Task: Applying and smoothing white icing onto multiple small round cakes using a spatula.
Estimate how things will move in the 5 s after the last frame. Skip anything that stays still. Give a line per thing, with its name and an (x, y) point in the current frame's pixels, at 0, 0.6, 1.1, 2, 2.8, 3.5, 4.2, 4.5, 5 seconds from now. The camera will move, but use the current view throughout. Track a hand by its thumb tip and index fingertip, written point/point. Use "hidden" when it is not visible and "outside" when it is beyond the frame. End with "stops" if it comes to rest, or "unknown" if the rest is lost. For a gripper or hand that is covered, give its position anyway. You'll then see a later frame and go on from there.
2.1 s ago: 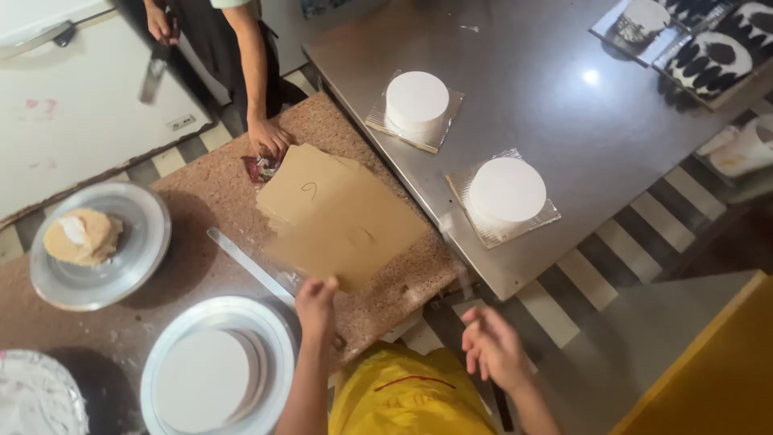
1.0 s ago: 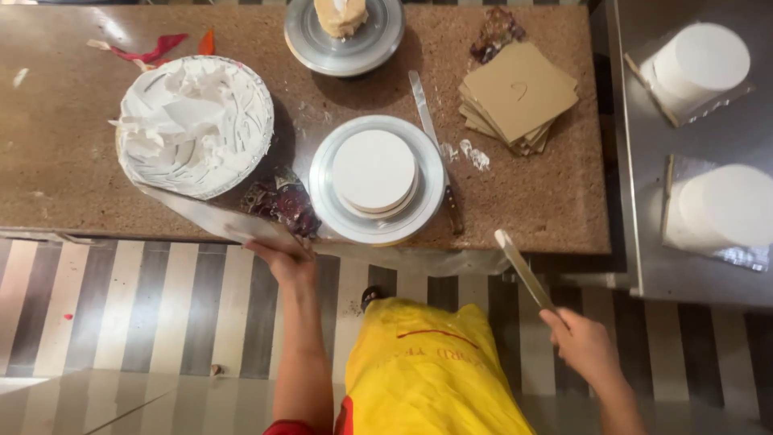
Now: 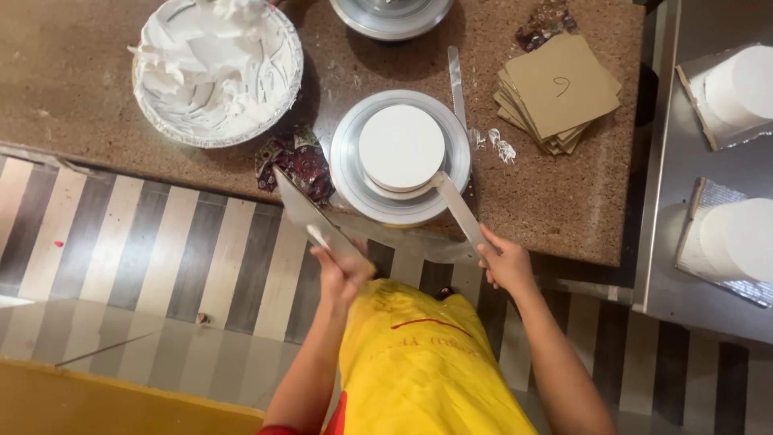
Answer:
icing spatula with black handle: (473, 232) (484, 232) (479, 277) (431, 233) (527, 285) (545, 346) (573, 289) (514, 244) (466, 203)
square foil cake board: (319, 224) (327, 175) (292, 169) (206, 153) (505, 203) (634, 107) (752, 62) stops
white iced round cake: (401, 147) (401, 147) (401, 147) (387, 151) (511, 191) (637, 99) (767, 46) stops
metal cake turntable: (400, 157) (400, 157) (400, 157) (400, 157) (400, 157) (400, 157) (400, 157) (377, 164) (406, 152)
left hand: (314, 250)/(346, 237) (310, 211)/(324, 200) (306, 202)/(324, 198) (232, 216)/(242, 193) (446, 188)/(460, 207) (538, 112)/(544, 118) (501, 231)/(507, 245) (305, 202)/(314, 184) (369, 247)/(366, 227)
right hand: (480, 247)/(481, 225) (493, 273)/(493, 249) (491, 293)/(486, 277) (437, 239)/(434, 228) (533, 294)/(526, 292) (565, 367)/(558, 367) (578, 316)/(572, 305) (520, 269)/(518, 259) (469, 225)/(476, 200)

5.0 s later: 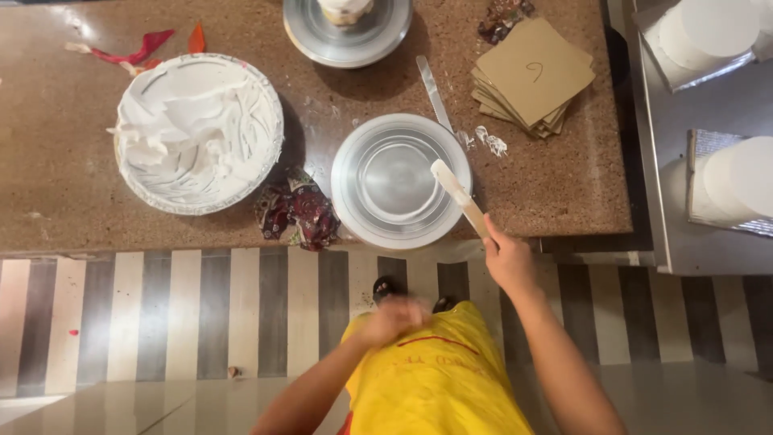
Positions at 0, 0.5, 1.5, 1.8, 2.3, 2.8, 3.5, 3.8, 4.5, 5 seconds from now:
icing spatula with black handle: (476, 219) (455, 210) (258, 279) (138, 268) outside outside outside outside (162, 382) (309, 407)
round layered sponge cake: hidden hidden outside outside outside outside outside outside (128, 316) (327, 335)
dark red patterned cloth: (297, 210) (297, 210) (297, 210) (297, 210) (297, 210) (297, 210) (297, 210) (297, 210) (297, 210) (284, 246)
left hand: (390, 277)/(382, 257) (457, 300)/(470, 300) (171, 338)/(180, 327) (99, 381)/(111, 371) unknown
right hand: (483, 239)/(484, 214) (472, 234)/(467, 214) (267, 295)/(268, 276) (146, 273)/(150, 270) outside outside outside outside (152, 391)/(177, 376) (307, 419)/(326, 405)

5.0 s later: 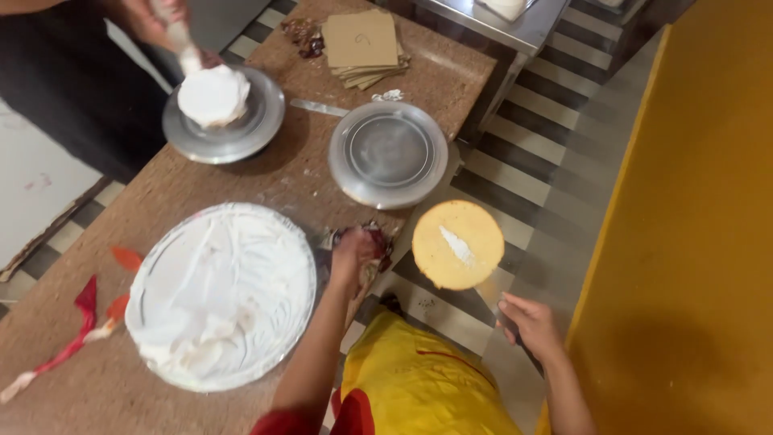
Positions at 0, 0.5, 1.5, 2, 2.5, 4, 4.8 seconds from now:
icing spatula with black handle: (495, 302) (438, 179) (454, 108) (446, 130) (465, 133) (486, 182) (465, 170)
round layered sponge cake: (458, 244) (394, 128) stops
metal cake turntable: (388, 155) (383, 141) (375, 154) (375, 154) (376, 153) (389, 136) (389, 136)
dark red patterned cloth: (365, 247) (331, 243) (331, 243) (331, 243) (331, 243) (331, 243) (337, 232)
left hand: (357, 235)/(363, 236) (360, 173)/(320, 170) (394, 198)/(367, 207) (402, 198)/(402, 201) (336, 199)/(340, 193) (371, 228)/(382, 225) (318, 257)/(321, 248)
right hand: (505, 303)/(501, 292) (445, 180)/(437, 179) (470, 129)/(461, 110) (457, 145)/(449, 133) (483, 141)/(471, 134) (501, 178)/(490, 177) (482, 162)/(467, 166)

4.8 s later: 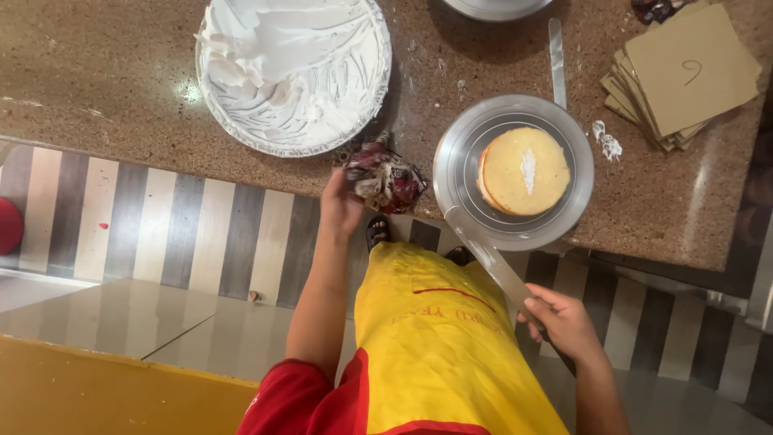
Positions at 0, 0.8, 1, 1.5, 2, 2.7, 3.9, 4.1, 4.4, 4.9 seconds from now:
icing spatula with black handle: (512, 285) (437, 252) (418, 244) (521, 175) (363, 146) (607, 248) (347, 113) (345, 149) (345, 140) (379, 131)
dark red patterned cloth: (384, 176) (378, 194) (373, 187) (374, 179) stops
left hand: (349, 172)/(361, 168) (401, 191)/(402, 184) (393, 180)/(395, 175) (349, 186)/(352, 179) (319, 183)/(307, 165) (456, 204)/(456, 181) (292, 183)/(283, 164) (294, 180)/(283, 160) (296, 180)/(287, 164) (286, 172)/(278, 154)
right hand: (528, 302)/(520, 284) (411, 248)/(412, 233) (434, 282)/(435, 259) (544, 191)/(527, 167) (372, 141)/(369, 139) (582, 285)/(586, 259) (342, 112)/(345, 115) (354, 148)/(350, 147) (355, 152)/(348, 143) (385, 137)/(375, 130)

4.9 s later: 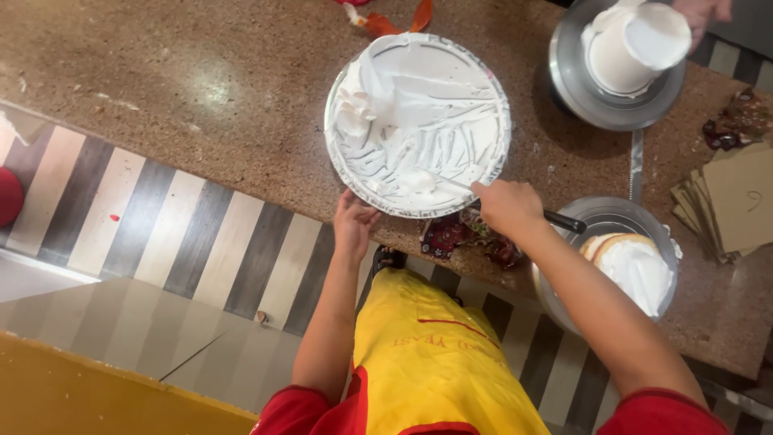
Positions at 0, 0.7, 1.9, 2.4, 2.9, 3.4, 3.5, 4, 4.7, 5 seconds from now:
icing spatula with black handle: (483, 196) (514, 283) (443, 164) (582, 315) (639, 377) (643, 378) (633, 377) (645, 380) (619, 358) (618, 356)
left hand: (364, 207)/(354, 185) (371, 230)/(361, 206) (359, 221)/(351, 195) (459, 261)/(466, 249) (500, 258)/(497, 246) (509, 280)/(512, 276) (500, 259)/(502, 258) (502, 276)/(501, 275) (483, 254)/(471, 249) (487, 324)/(487, 327)
right hand: (491, 204)/(477, 193) (531, 307)/(521, 288) (442, 165)/(438, 162) (574, 350)/(579, 326) (619, 409)/(639, 394) (614, 394)/(626, 378) (621, 399)/(637, 385) (615, 392)/(627, 378) (606, 385)/(619, 369) (605, 380)/(618, 365)

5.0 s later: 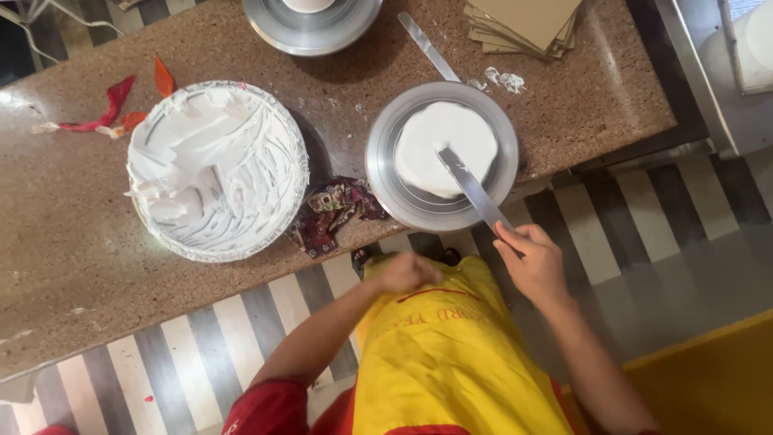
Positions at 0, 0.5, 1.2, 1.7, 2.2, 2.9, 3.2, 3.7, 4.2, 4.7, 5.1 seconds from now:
icing spatula with black handle: (493, 216) (495, 219) (468, 236) (395, 212) (357, 160) (312, 158) (343, 194) (467, 43) (493, 82) stops
metal cake turntable: (442, 156) (449, 161) (455, 153) (455, 153) (455, 153) (455, 153) (455, 153) (461, 128) (455, 125) (462, 123) (464, 118)
left hand: (422, 261)/(426, 262) (399, 237)/(406, 240) (431, 260)/(434, 255) (380, 222)/(371, 200) (329, 225)/(318, 220) (315, 245)/(304, 237) (332, 234)/(320, 220) (447, 179)/(454, 160) (446, 170)/(453, 155) (468, 184)/(468, 173) (480, 183)/(476, 165)
right hand: (497, 243)/(497, 223) (497, 245)/(499, 226) (488, 261)/(485, 242) (417, 229)/(402, 209) (352, 161)/(350, 156) (317, 156)/(324, 161) (337, 189)/(332, 190) (477, 56)/(479, 41) (497, 88)/(491, 86) (484, 92)/(486, 85) (493, 93)/(492, 85)

